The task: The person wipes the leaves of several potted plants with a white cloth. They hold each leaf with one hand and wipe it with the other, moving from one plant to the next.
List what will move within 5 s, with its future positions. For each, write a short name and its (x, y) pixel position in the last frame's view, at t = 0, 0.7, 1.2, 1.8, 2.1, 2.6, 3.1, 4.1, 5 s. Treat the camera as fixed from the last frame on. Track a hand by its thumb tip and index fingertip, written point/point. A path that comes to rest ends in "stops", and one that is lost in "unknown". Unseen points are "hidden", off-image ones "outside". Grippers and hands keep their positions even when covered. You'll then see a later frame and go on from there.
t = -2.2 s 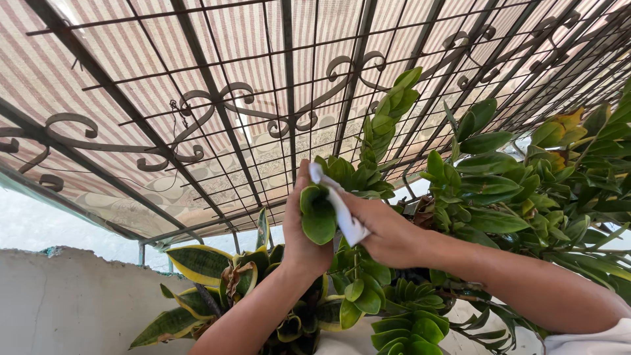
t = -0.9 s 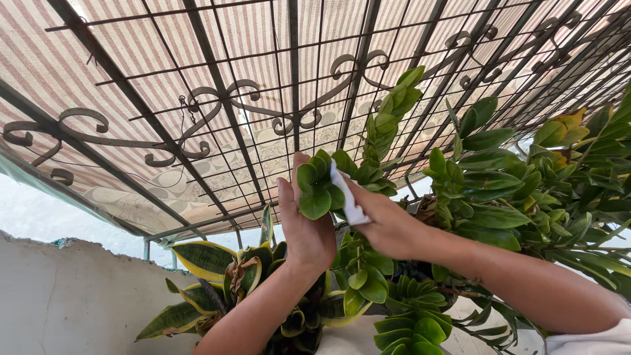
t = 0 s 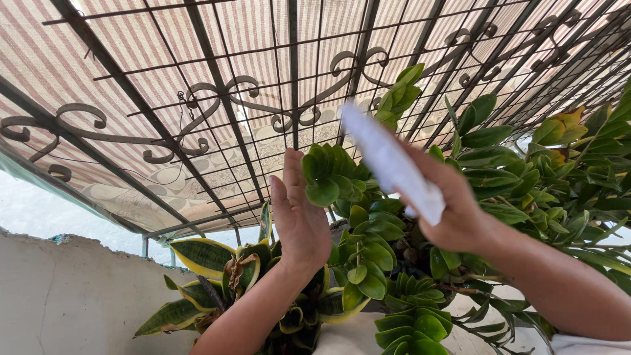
white cloth: (389, 166) (348, 197) (346, 211) (362, 178) (336, 192) (330, 235) (358, 235) (339, 197) (364, 181)
left hand: (270, 180)/(295, 150) (289, 175)/(324, 160) (291, 175)/(314, 154) (269, 176)/(289, 146) (269, 182)/(286, 153) (269, 182)/(286, 148) (270, 180)/(291, 147) (293, 168)/(321, 157) (271, 166)/(305, 146)
right hand: (405, 193)/(387, 137) (361, 215)/(341, 166) (349, 230)/(330, 174) (373, 200)/(350, 139) (347, 221)/(335, 155) (342, 264)/(313, 205) (380, 257)/(350, 205) (339, 216)/(324, 160) (372, 209)/(362, 131)

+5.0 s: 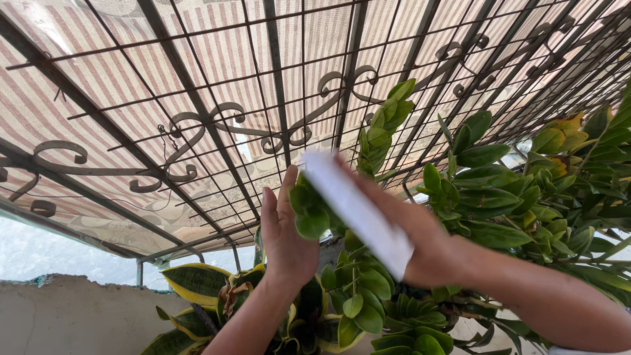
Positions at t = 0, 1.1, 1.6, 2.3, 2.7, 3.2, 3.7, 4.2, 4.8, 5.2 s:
white cloth: (357, 212) (341, 204) (361, 166) (330, 212) (349, 210) (340, 179) (323, 207) (339, 204) (322, 219) (318, 226)
left hand: (263, 193)/(297, 169) (279, 191)/(316, 179) (272, 195)/(306, 170) (277, 196)/(316, 181) (274, 194)/(309, 170) (269, 203)/(302, 171) (271, 200)/(308, 175) (270, 203)/(291, 165) (279, 218)/(295, 175) (280, 215)/(285, 170)
right hand: (366, 238)/(352, 162) (358, 226)/(327, 198) (374, 188)/(355, 144) (343, 236)/(320, 197) (368, 220)/(333, 195) (354, 203)/(344, 143) (336, 232)/(311, 191) (361, 222)/(330, 190) (332, 250)/(317, 186) (335, 245)/(308, 201)

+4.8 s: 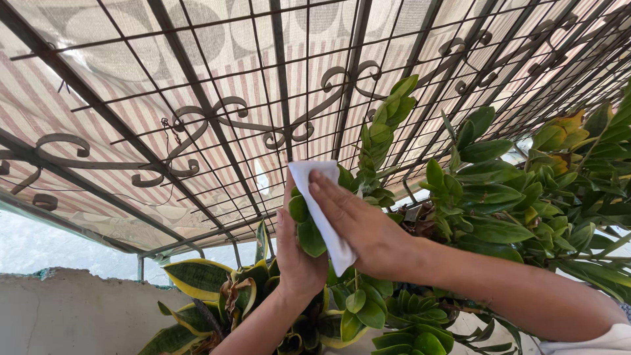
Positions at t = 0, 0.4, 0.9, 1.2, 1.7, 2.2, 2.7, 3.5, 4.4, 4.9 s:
white cloth: (320, 215) (316, 222) (370, 146) (365, 156) (354, 163) (347, 170) (374, 136) (356, 190) (366, 172) (347, 230)
left hand: (278, 213)/(294, 171) (279, 210)/(284, 166) (249, 172)/(286, 151) (272, 162)/(304, 151) (291, 167)/(324, 157) (303, 174)/(331, 159) (313, 193)/(321, 180) (322, 201)/(336, 196) (293, 185)/(330, 174) (281, 187)/(322, 176)
right hand: (331, 246)/(317, 181) (334, 241)/(307, 197) (377, 162)/(368, 140) (375, 175)/(368, 140) (363, 181)/(351, 154) (352, 189)/(332, 156) (377, 157)/(373, 124) (352, 218)/(341, 176) (374, 201)/(374, 132) (366, 248)/(332, 204)

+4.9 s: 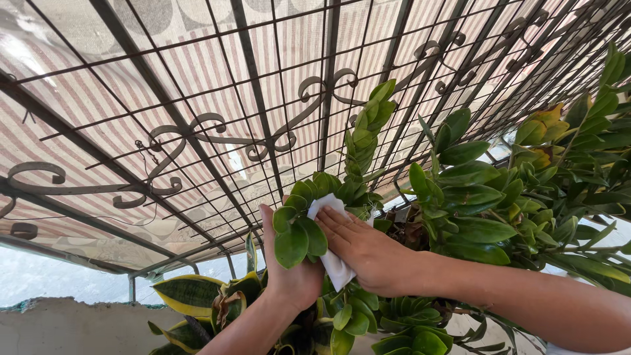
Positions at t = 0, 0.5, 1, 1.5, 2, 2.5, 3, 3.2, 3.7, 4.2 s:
white cloth: (332, 247) (341, 275) (365, 229) (334, 191) (308, 242) (312, 261) (342, 227) (362, 184) (297, 240) (313, 278)
left hand: (261, 210)/(303, 193) (257, 206)/(311, 196) (256, 210)/(312, 197) (260, 214)/(303, 188) (249, 230)/(271, 193) (234, 233)/(258, 190) (233, 230)/(256, 184) (233, 230)/(254, 185) (238, 234)/(258, 182) (227, 236)/(248, 178)
right hand: (353, 262)/(314, 221) (361, 291)/(317, 255) (390, 242)/(358, 225) (353, 216)/(337, 148) (325, 274)/(295, 206) (321, 292)/(291, 223) (367, 241)/(359, 208) (385, 209)/(364, 178) (325, 266)/(284, 211) (330, 314)/(285, 250)

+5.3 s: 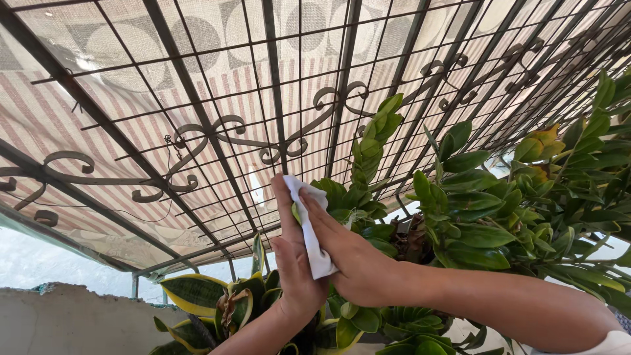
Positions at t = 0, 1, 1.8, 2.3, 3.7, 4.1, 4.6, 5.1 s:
white cloth: (311, 229) (357, 181) (319, 238) (356, 179) (370, 224) (347, 205) (330, 274) (346, 269)
left hand: (269, 238)/(278, 183) (249, 223)/(271, 181) (276, 226)/(297, 196) (260, 220)/(280, 181) (263, 225)/(282, 186) (265, 230)/(281, 189) (265, 234)/(282, 188) (259, 232)/(277, 185)
right hand: (328, 266)/(303, 199) (361, 212)/(356, 170) (330, 270)/(306, 194) (363, 204)/(355, 147) (394, 230)/(372, 206) (363, 233)/(350, 184) (340, 299)/(314, 244) (368, 301)/(327, 248)

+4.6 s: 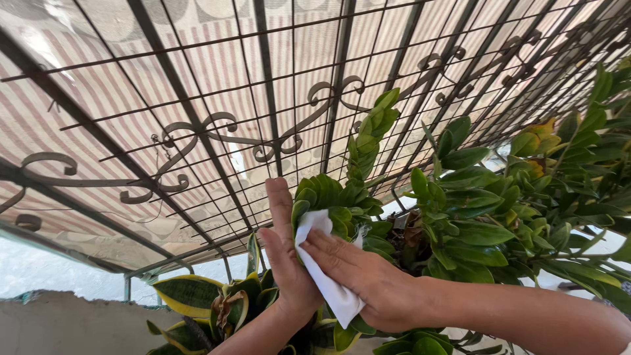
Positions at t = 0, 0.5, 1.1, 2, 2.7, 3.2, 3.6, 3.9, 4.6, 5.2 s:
white cloth: (324, 270) (341, 268) (335, 209) (341, 280) (361, 177) (332, 248) (344, 256) (365, 227) (339, 218) (359, 247)
left hand: (257, 232)/(274, 182) (250, 229)/(269, 179) (263, 214)/(278, 187) (257, 214)/(273, 186) (270, 210)/(289, 184) (277, 207)/(301, 187) (277, 204)/(306, 189) (267, 207)/(303, 189) (274, 213)/(294, 185) (271, 219)/(281, 182)
right hand: (335, 296)/(308, 241) (363, 300)/(321, 247) (340, 233)/(322, 180) (349, 295)/(311, 251) (378, 202)/(357, 155) (349, 265)/(316, 228) (360, 274)/(325, 238) (395, 246)/(383, 214) (350, 238)/(323, 200) (363, 265)/(336, 246)

